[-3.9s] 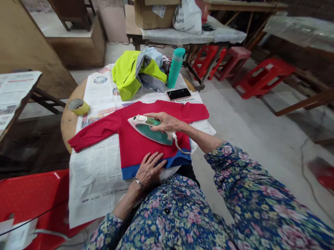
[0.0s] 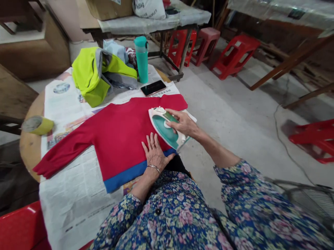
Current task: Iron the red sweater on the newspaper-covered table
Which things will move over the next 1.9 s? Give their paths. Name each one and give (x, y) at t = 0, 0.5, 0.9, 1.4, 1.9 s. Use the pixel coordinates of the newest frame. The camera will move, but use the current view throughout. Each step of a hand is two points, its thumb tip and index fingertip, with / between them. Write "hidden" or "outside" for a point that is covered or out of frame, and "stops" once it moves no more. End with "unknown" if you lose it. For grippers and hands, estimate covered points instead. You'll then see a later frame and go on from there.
white and teal iron: (168, 128) (157, 114) (167, 126) (158, 118) (159, 132)
left hand: (172, 152)/(156, 134) (171, 151)/(156, 134) (172, 150)/(161, 140) (166, 155)/(172, 149) (171, 161)/(176, 157)
right hand: (165, 124)/(160, 111) (152, 108)/(149, 100) (163, 120)/(158, 109) (149, 112)/(145, 105) (150, 125)/(144, 115)

